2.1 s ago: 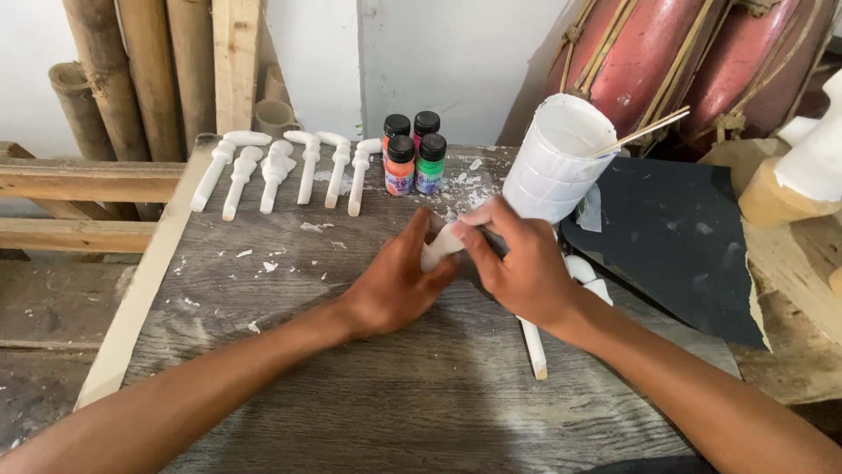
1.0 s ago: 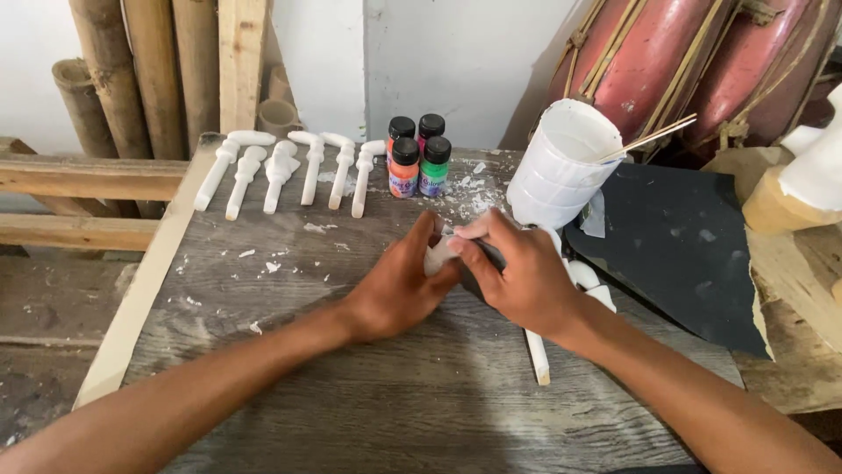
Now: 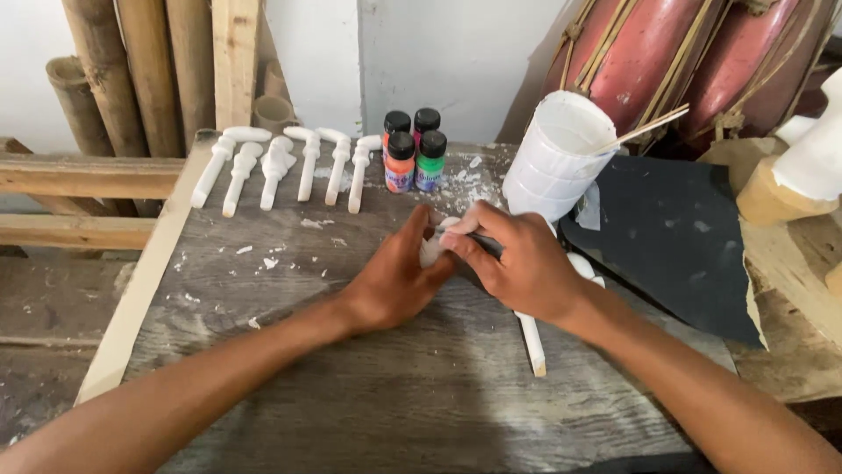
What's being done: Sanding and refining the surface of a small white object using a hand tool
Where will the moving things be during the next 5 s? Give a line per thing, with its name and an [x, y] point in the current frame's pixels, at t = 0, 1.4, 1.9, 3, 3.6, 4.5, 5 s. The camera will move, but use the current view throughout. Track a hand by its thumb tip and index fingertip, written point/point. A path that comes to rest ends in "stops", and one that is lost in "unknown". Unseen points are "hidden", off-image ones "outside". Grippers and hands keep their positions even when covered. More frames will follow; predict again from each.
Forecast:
small folded dark sandpaper: [483, 242] [482, 242] [485, 234] [480, 237] [496, 222] [489, 194] [494, 201]
left hand: [453, 255]/[444, 236] [450, 259]/[442, 245] [452, 257]/[443, 245] [449, 252]/[443, 235] [460, 241]/[451, 254] [446, 223]/[451, 248] [446, 250]/[451, 244]
right hand: [449, 234]/[459, 232] [451, 235]/[457, 232] [454, 223]/[460, 221] [448, 226]/[459, 223] [469, 209]/[473, 206] [485, 197]/[472, 165] [488, 200]/[485, 187]

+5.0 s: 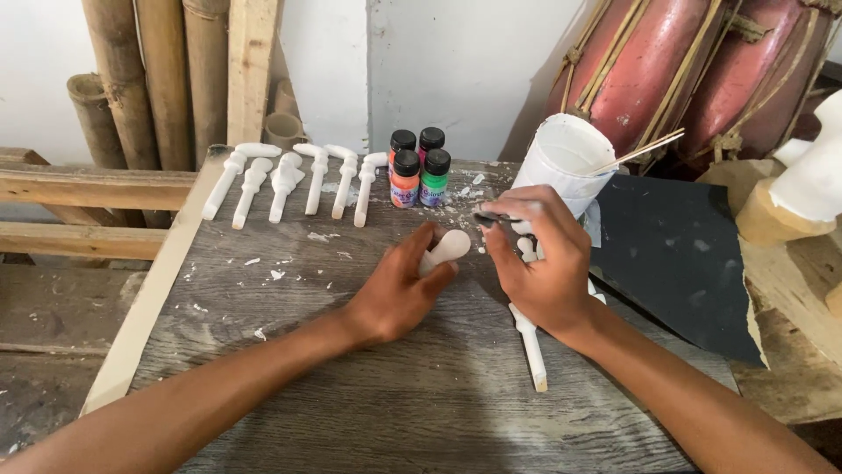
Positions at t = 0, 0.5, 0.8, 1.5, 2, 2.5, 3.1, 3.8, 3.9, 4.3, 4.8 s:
small folded dark sandpaper: [496, 217] [486, 217] [501, 224] [478, 244] [475, 243] [482, 243] [487, 249] [520, 216] [516, 223] [501, 234] [493, 245]
left hand: [450, 264]/[454, 257] [453, 263]/[453, 256] [450, 259]/[451, 252] [453, 261]/[450, 253] [455, 265]/[449, 251] [453, 260]/[450, 255] [457, 265]/[453, 263] [459, 267]/[454, 259] [465, 272]/[462, 261] [467, 247]/[461, 276] [453, 260]/[451, 264]
right hand: [491, 216]/[488, 203] [474, 227]/[497, 181] [474, 230]/[490, 212] [457, 239]/[475, 238] [450, 230]/[474, 238] [453, 237]/[480, 237] [457, 238]/[483, 240] [494, 199]/[518, 209] [487, 207]/[513, 213] [474, 218]/[499, 226] [462, 229]/[491, 231]

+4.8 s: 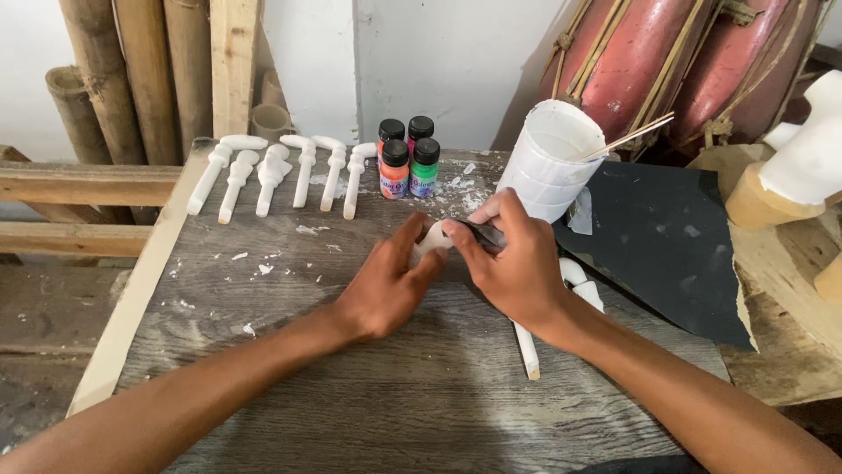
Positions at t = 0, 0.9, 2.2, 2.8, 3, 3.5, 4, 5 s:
small folded dark sandpaper: [480, 234] [470, 238] [477, 235] [460, 249] [469, 244] [474, 236] [478, 229] [475, 236]
left hand: [441, 251]/[440, 255] [444, 255]/[435, 247] [449, 263]/[430, 249] [449, 262]/[433, 244] [452, 264]/[438, 247] [456, 268]/[436, 246] [446, 264]/[432, 248] [443, 259]/[434, 249]
right hand: [449, 219]/[478, 220] [432, 227]/[464, 228] [442, 221]/[475, 225] [426, 241]/[454, 242] [435, 238]/[458, 235] [441, 229]/[469, 231] [443, 219]/[472, 220] [446, 229]/[472, 224]

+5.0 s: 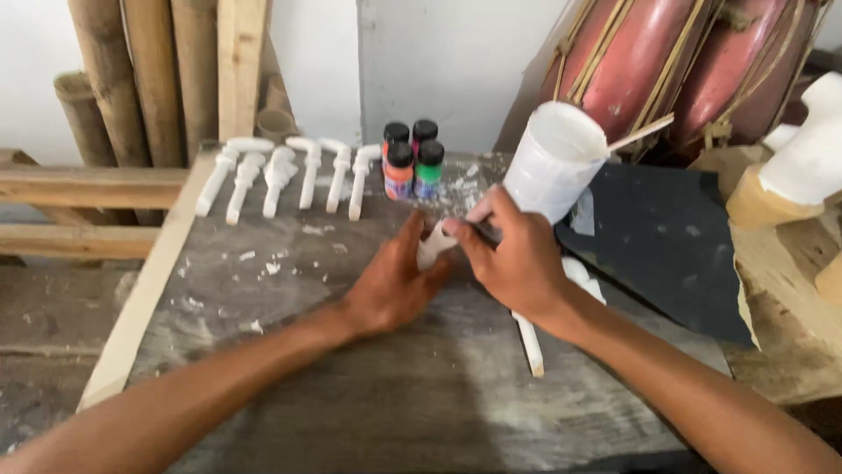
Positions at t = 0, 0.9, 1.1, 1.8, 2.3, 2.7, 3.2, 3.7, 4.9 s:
right hand: [451, 224]/[478, 220] [437, 237]/[464, 234] [439, 234]/[466, 228] [456, 206]/[486, 210] [454, 208]/[488, 212] [439, 228]/[470, 226] [438, 234]/[465, 233] [438, 231]/[465, 235] [437, 225]/[468, 221]

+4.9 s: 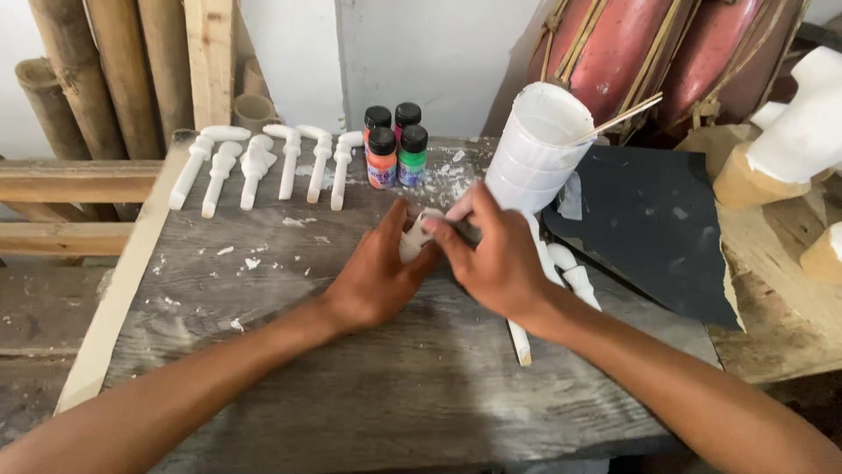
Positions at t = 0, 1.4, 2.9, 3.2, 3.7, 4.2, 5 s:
small folded dark sandpaper: [462, 229] [472, 217] [475, 214] [479, 214] [481, 213] [476, 221] [468, 235]
left hand: [431, 245]/[424, 243] [436, 245]/[425, 238] [438, 224]/[431, 236] [445, 241]/[435, 240] [441, 240]/[437, 241] [438, 231]/[437, 235] [439, 240]/[438, 241]
right hand: [420, 221]/[452, 216] [435, 207]/[468, 206] [446, 200]/[472, 204] [448, 199]/[473, 201] [447, 205]/[476, 212] [443, 206]/[472, 219] [428, 226]/[460, 229]

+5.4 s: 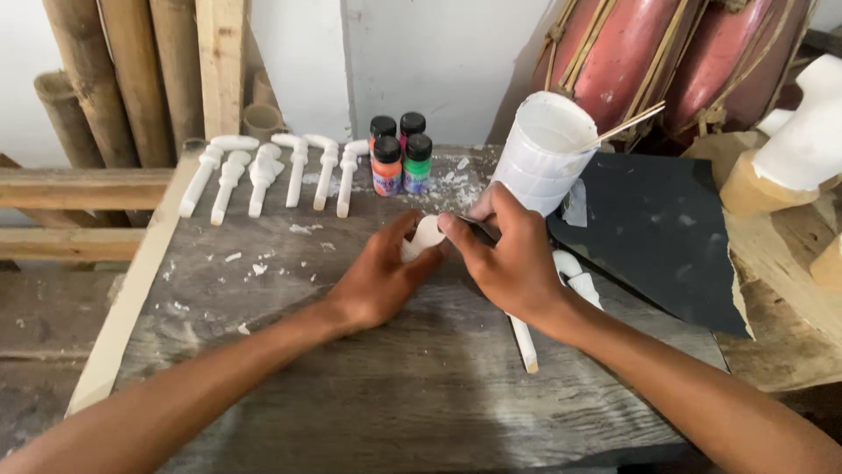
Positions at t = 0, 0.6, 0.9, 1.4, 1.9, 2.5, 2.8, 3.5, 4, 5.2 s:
small folded dark sandpaper: [476, 229] [473, 231] [470, 231] [465, 242] [466, 240] [475, 228] [474, 234] [468, 239] [460, 248] [458, 245]
left hand: [441, 250]/[440, 251] [444, 246]/[440, 245] [436, 243]/[435, 245] [438, 253]/[437, 246] [437, 244]/[435, 244] [441, 248]/[436, 248] [438, 250]/[433, 251] [438, 256]/[431, 246] [439, 261]/[428, 248] [435, 261]/[424, 228]
right hand: [448, 216]/[477, 224] [435, 224]/[468, 222] [438, 218]/[470, 222] [429, 236]/[461, 232] [432, 230]/[463, 230] [445, 218]/[475, 222] [437, 226]/[468, 225] [431, 227]/[461, 228] [423, 240]/[453, 237] [423, 239]/[453, 235]

